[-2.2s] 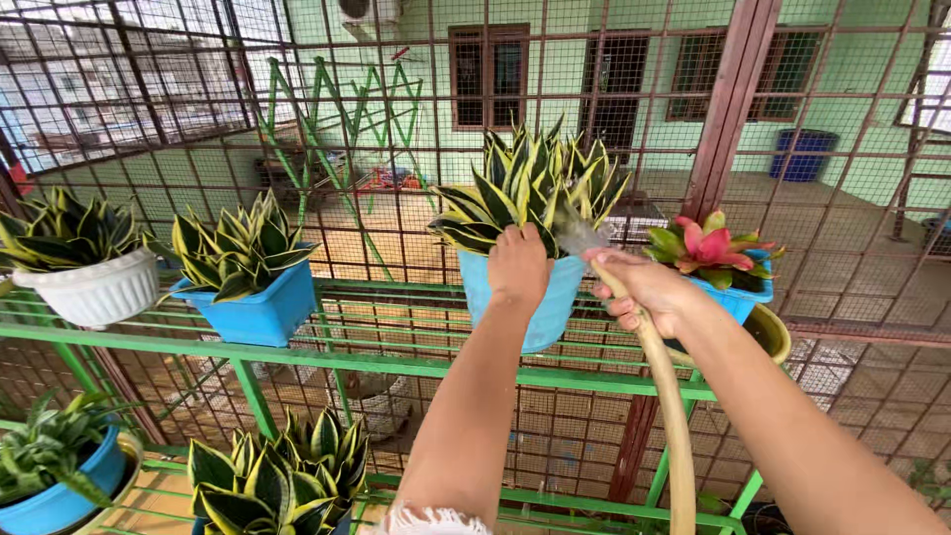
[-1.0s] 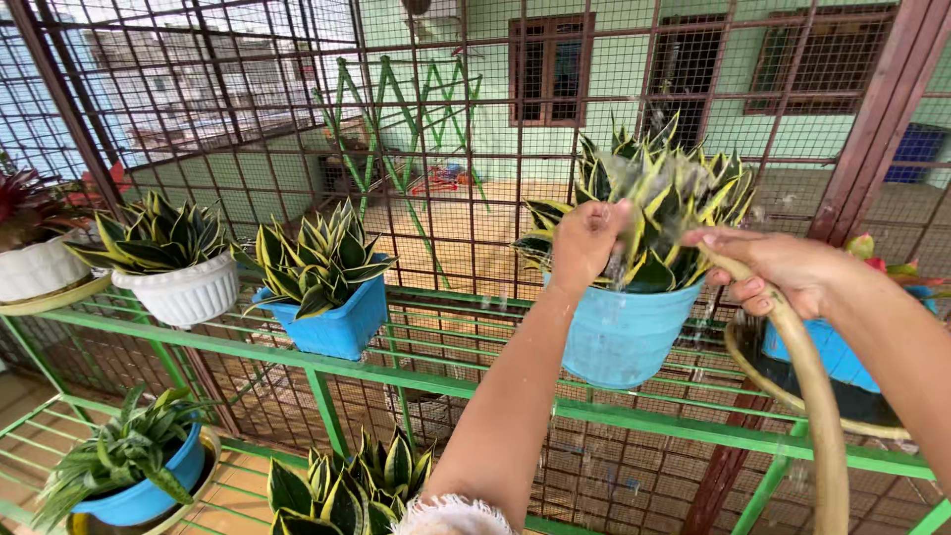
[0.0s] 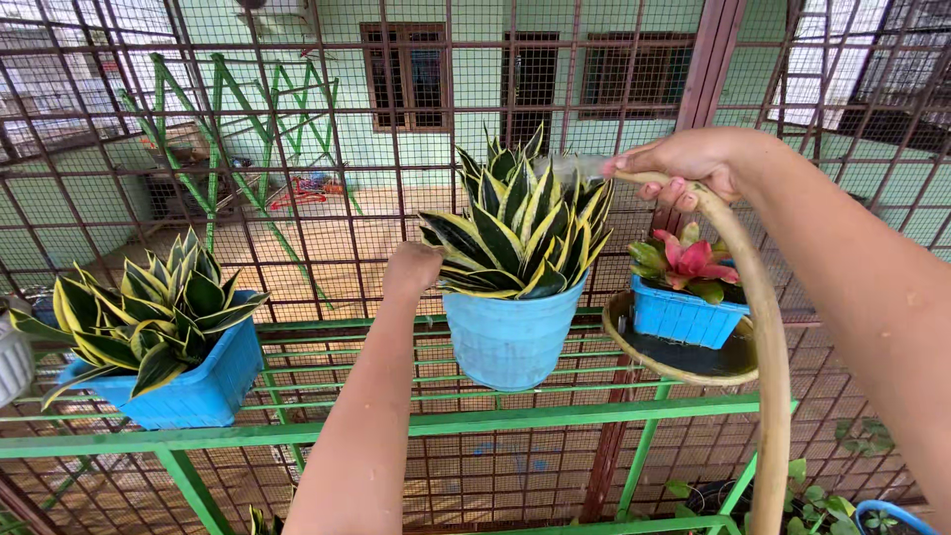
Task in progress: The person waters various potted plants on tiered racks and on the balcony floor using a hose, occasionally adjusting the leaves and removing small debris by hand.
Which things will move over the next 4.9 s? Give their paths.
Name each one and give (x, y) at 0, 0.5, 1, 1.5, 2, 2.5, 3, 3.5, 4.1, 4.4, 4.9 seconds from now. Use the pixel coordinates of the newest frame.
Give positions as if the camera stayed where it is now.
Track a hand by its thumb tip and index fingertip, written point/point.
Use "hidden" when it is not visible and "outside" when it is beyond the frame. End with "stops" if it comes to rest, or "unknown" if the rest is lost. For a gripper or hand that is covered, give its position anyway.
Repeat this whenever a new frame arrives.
beige garden hose: (761, 297) (754, 337) (779, 383) (769, 422) (738, 429) outside outside hidden hidden outside outside
left hand: (444, 246)/(434, 263) (418, 259)/(413, 265) (425, 298)/(440, 315) (541, 316)/(528, 314) (489, 293)/(469, 281) (546, 374)/(542, 375) outside outside outside outside outside
right hand: (622, 168)/(604, 180) (561, 195)/(549, 210) (631, 239)/(614, 250) (630, 268)/(615, 283) (646, 255)/(633, 262) (588, 410)/(564, 415) outside unknown

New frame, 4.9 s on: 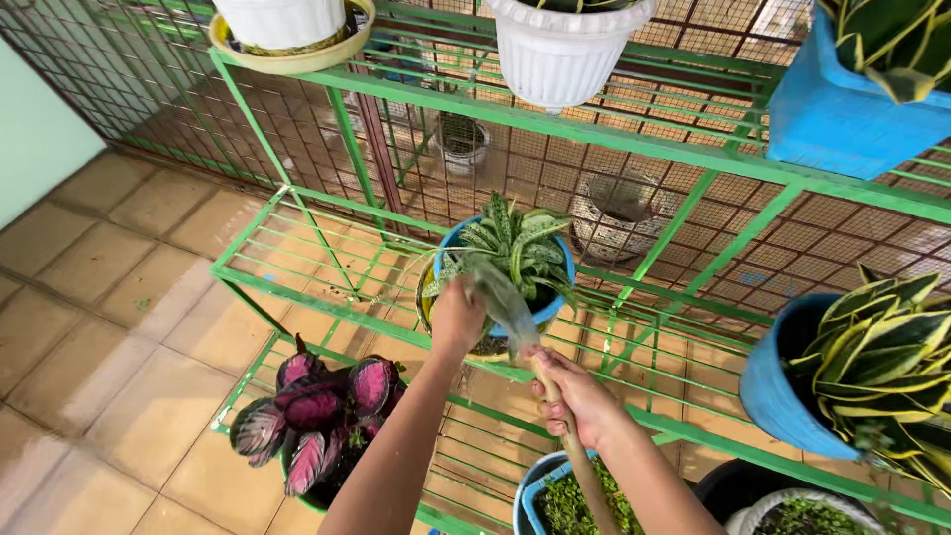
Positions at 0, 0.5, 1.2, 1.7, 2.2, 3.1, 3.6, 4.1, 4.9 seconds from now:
beige garden hose: (578, 458) (551, 392) (573, 396) (562, 420) (580, 410) (820, 347) (878, 283) (887, 295) outside
left hand: (476, 294)/(470, 284) (499, 290)/(483, 263) (488, 266)/(474, 240) (522, 318)/(518, 288) (516, 292)/(537, 272) (694, 185)/(699, 162) (842, 127)/(852, 82) (864, 96)/(888, 88) outside
right hand: (541, 356)/(525, 352) (523, 326)/(517, 326) (543, 308)/(543, 307) (535, 328)/(531, 329) (544, 326)/(538, 327) (863, 273)/(829, 253) outside/(911, 126) (920, 161)/(880, 155) outside

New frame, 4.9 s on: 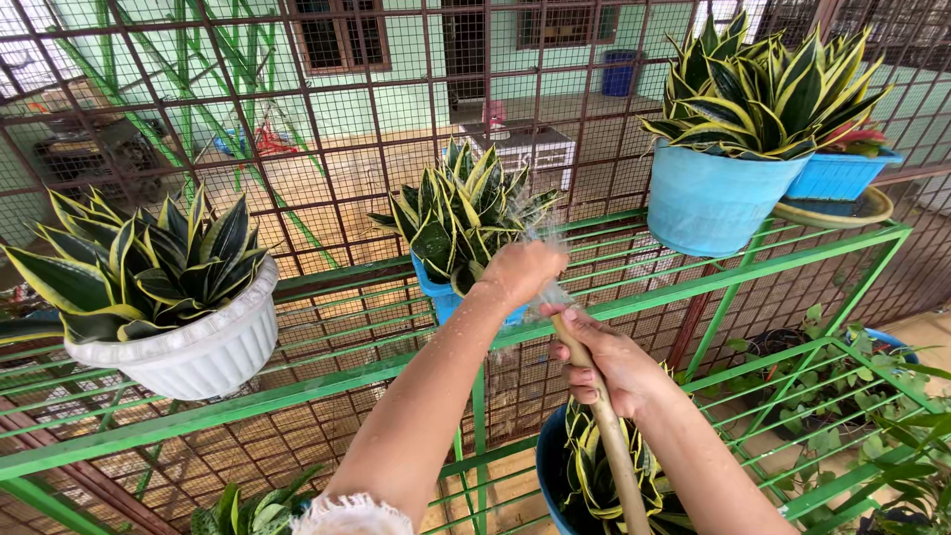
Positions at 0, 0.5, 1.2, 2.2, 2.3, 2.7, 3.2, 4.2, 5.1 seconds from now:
beige garden hose: (611, 431) (565, 413) (553, 434) (564, 458) (553, 465) outside outside (398, 396) (379, 372)
left hand: (545, 271)/(548, 268) (458, 211)/(435, 175) (442, 258)/(421, 242) (490, 293)/(458, 276) (479, 289)/(459, 277) (337, 338)/(338, 334) (170, 374)/(167, 370) (155, 335)/(159, 323) (250, 268)/(269, 253)
right hand: (568, 319)/(544, 311) (537, 282)/(514, 284) (511, 308)/(489, 308) (530, 340)/(508, 335) (515, 346)/(492, 339) (337, 457)/(309, 450) (175, 404)/(166, 405) (233, 272)/(235, 287) (253, 254)/(255, 258)

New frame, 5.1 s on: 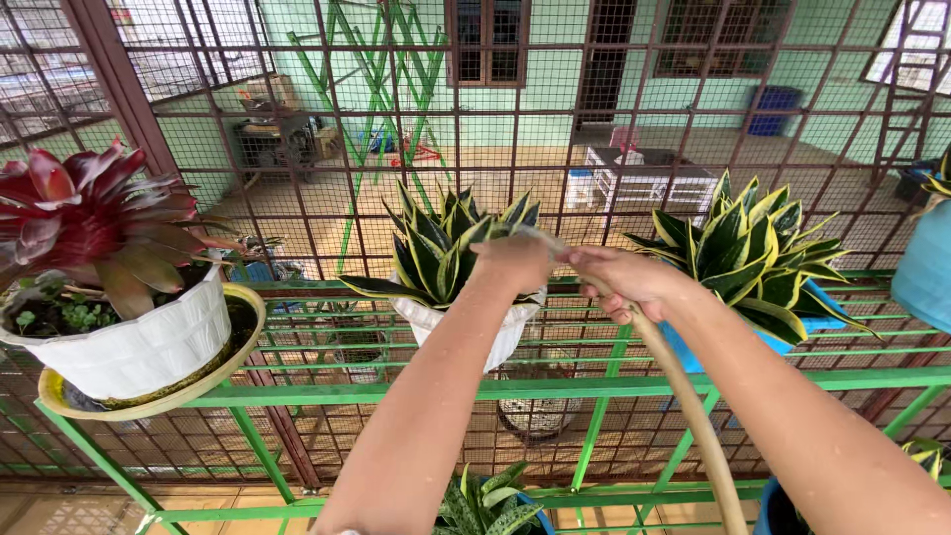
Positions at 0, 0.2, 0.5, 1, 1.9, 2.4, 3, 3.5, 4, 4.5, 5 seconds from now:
beige garden hose: (685, 394) (677, 392) (649, 375) (620, 362) (661, 382) (672, 400) (689, 491) outside outside outside outside
left hand: (539, 268)/(547, 257) (492, 194)/(493, 174) (471, 235)/(478, 211) (393, 156)/(381, 131) (518, 226)/(511, 202) (576, 217)/(555, 211) (527, 315)/(536, 300) outside outside outside outside
right hand: (571, 259)/(556, 261) (557, 263)/(540, 266) (535, 241)/(522, 249) (521, 241)/(507, 245) (575, 250)/(559, 249) (591, 280)/(570, 280) (598, 336)/(567, 332) outside outside outside outside

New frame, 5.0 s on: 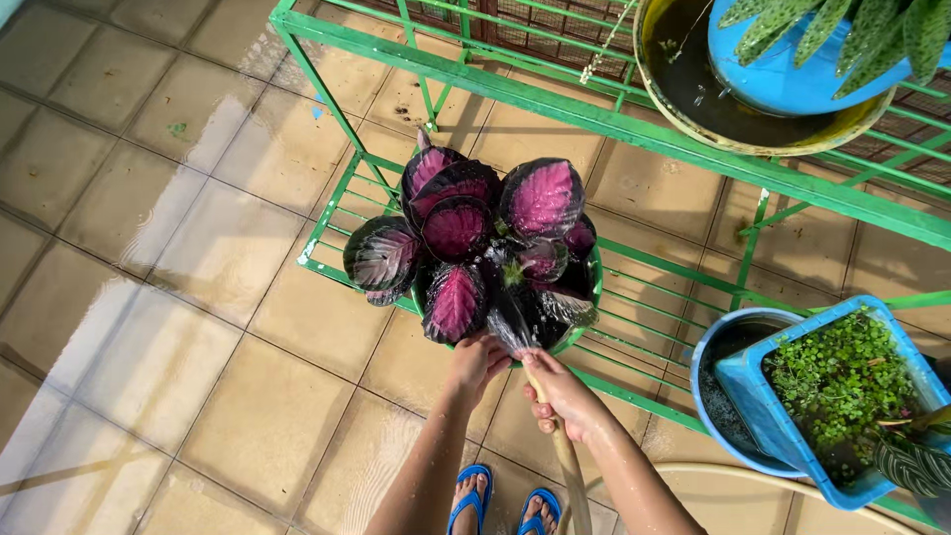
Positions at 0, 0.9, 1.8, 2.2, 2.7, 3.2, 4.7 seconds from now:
beige garden hose: (566, 453) (521, 451) (539, 454) (530, 447) hidden hidden outside
left hand: (494, 338)/(503, 335) (441, 328)/(436, 333) (494, 353)/(489, 313) (501, 342)/(494, 328) (457, 207)/(471, 213) outside outside
right hand: (529, 358)/(515, 359) (505, 362)/(493, 356) (535, 391)/(524, 383) (534, 403)/(521, 391) unknown

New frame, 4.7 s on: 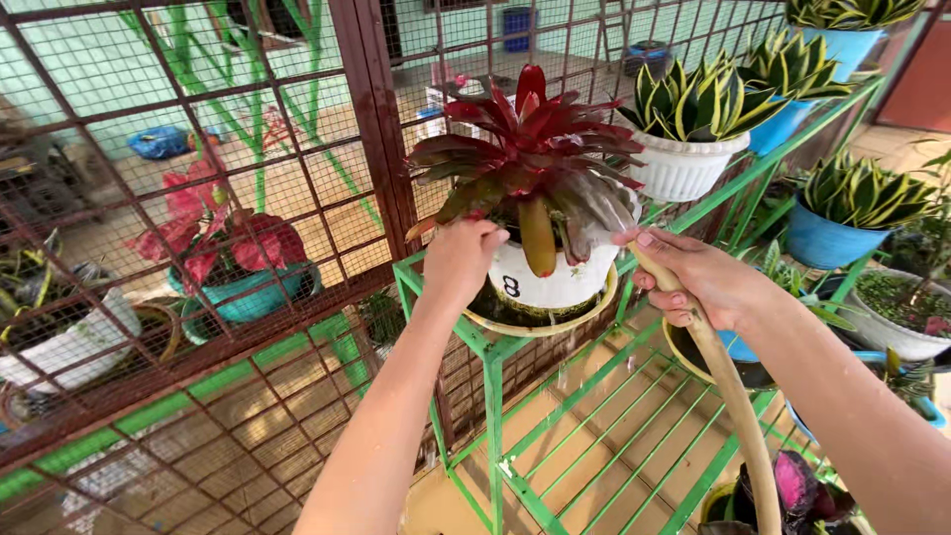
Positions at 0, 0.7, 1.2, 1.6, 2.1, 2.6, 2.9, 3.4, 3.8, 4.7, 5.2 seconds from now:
beige garden hose: (725, 372) (740, 345) (793, 331) (831, 342) (774, 362) (580, 400) (528, 343) (464, 368) (455, 359) (520, 434) outside
left hand: (497, 238)/(496, 240) (518, 227)/(517, 223) (603, 210)/(609, 174) (629, 279)/(635, 240) (564, 328)/(572, 307) (444, 262)/(452, 260) (421, 190)/(461, 201) (466, 205)/(481, 205) (480, 235)/(494, 224) (460, 275)/(495, 286) (670, 465)/(691, 481)
right hand: (643, 241)/(616, 245) (626, 187)/(599, 194) (658, 191)/(630, 200) (671, 225)/(646, 233) (631, 234)/(605, 241) (553, 295)/(533, 291) (538, 226)/(526, 225) (479, 255)/(473, 255) (474, 242)/(464, 235) (544, 297)/(525, 289) outside/(628, 523)

